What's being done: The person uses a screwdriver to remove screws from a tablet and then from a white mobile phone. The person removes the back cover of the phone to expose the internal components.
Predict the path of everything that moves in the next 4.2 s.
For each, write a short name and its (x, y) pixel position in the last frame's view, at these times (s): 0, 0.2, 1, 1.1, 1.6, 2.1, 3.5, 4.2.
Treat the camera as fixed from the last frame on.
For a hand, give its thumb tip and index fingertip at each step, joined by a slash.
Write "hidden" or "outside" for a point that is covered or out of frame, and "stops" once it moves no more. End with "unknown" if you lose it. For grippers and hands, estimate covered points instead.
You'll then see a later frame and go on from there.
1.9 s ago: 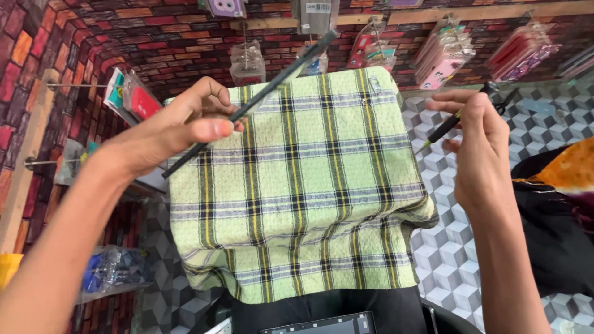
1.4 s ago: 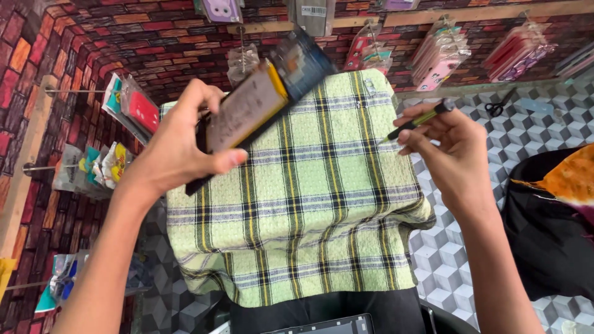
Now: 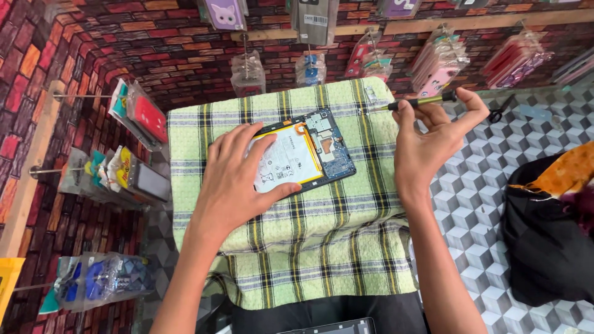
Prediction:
black and green screwdriver: (420, 102) (412, 102) (410, 100) (414, 99) (422, 97) (377, 104) (345, 123) (347, 138)
left hand: (299, 190)/(270, 138) (298, 188)/(269, 137) (297, 189)/(271, 138) (296, 189)/(270, 138) (294, 185)/(267, 137) (292, 187)/(266, 139) (288, 182)/(265, 139) (282, 178)/(265, 140)
right hand: (406, 101)/(451, 96) (399, 105)/(442, 95) (399, 103)/(442, 93) (401, 103)/(446, 94) (425, 94)/(457, 74) (366, 110)/(372, 104) (335, 131)/(343, 125) (343, 144)/(335, 134)

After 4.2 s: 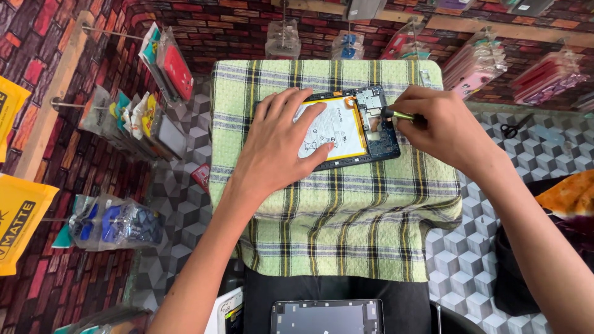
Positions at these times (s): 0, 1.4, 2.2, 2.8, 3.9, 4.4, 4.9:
black and green screwdriver: (406, 117) (460, 94) (436, 85) (432, 85) (418, 86) (411, 84) (408, 81)
right hand: (400, 123)/(394, 110) (446, 104)/(445, 90) (416, 96)/(475, 73) (416, 97)/(467, 74) (417, 82)/(449, 69) (406, 84)/(442, 58) (397, 85)/(431, 62)

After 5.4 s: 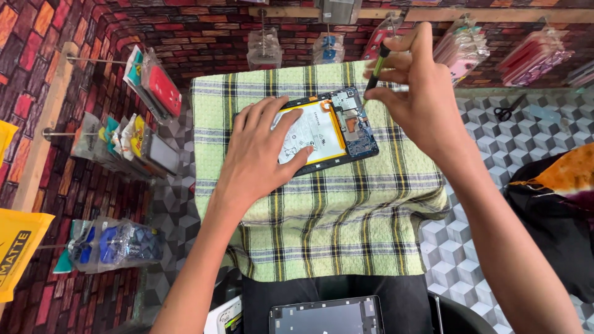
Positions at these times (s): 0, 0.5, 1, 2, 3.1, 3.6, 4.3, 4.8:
black and green screwdriver: (376, 71) (376, 79) (379, 78) (370, 79) (463, 46) (403, 84) (395, 109) (406, 115)
right hand: (366, 87)/(396, 44) (371, 83)/(394, 59) (369, 87)/(399, 59) (363, 89)/(387, 63) (450, 60)/(477, 29) (390, 90)/(400, 78) (383, 120)/(390, 116) (394, 121)/(396, 110)

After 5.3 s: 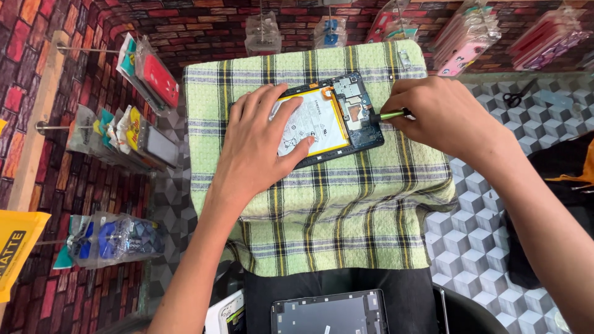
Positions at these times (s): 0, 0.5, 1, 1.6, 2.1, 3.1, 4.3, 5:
black and green screwdriver: (394, 115) (397, 114) (395, 118) (400, 129) (397, 134) (449, 111) (434, 114) (412, 114)
right hand: (391, 122)/(388, 111) (397, 125)/(393, 115) (394, 124)/(390, 116) (391, 140)/(384, 130) (385, 144)/(384, 132) (430, 122)/(428, 104) (417, 126)/(471, 103) (400, 127)/(439, 93)

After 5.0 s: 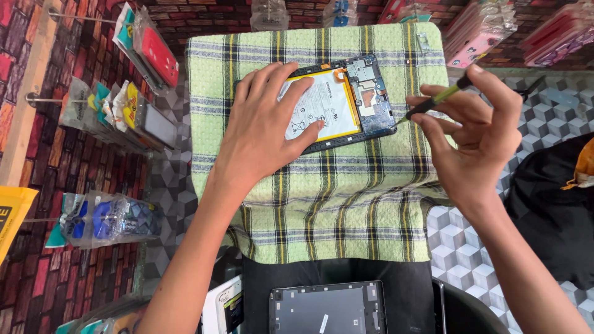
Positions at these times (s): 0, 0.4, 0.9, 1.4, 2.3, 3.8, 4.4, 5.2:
black and green screwdriver: (436, 99) (441, 95) (427, 100) (414, 96) (418, 95) (431, 91) (426, 103) (420, 104)
left hand: (317, 126)/(305, 83) (318, 126)/(306, 82) (317, 126)/(305, 82) (317, 125)/(305, 81) (324, 149)/(376, 131) (326, 147)/(373, 129) (328, 153)/(366, 123) (327, 150)/(353, 113)
right hand: (420, 114)/(472, 75) (419, 108)/(474, 75) (414, 108)/(458, 80) (406, 113)/(441, 83) (404, 100)/(446, 70) (416, 101)/(471, 76) (405, 109)/(462, 85) (419, 115)/(459, 94)

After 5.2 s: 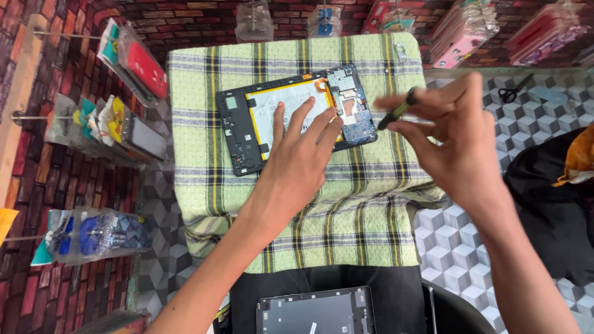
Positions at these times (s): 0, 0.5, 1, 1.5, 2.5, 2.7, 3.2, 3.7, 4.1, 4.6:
black and green screwdriver: (396, 111) (413, 98) (395, 103) (406, 105) (476, 45) (427, 47) (399, 59) (389, 65) (399, 55) (386, 86)
left hand: (311, 158)/(335, 121) (314, 164)/(336, 119) (313, 158)/(359, 141) (313, 159)/(350, 138) (317, 156)/(352, 138) (322, 152)/(353, 139) (313, 141)/(336, 126) (310, 141)/(329, 122) stops
right hand: (396, 122)/(431, 102) (400, 114)/(450, 85) (380, 115)/(424, 88) (396, 114)/(452, 77) (462, 53)/(489, 13) (408, 62)/(414, 54) (394, 66)/(400, 56) (395, 66)/(392, 61) (386, 72)/(393, 59) (370, 109)/(366, 98)

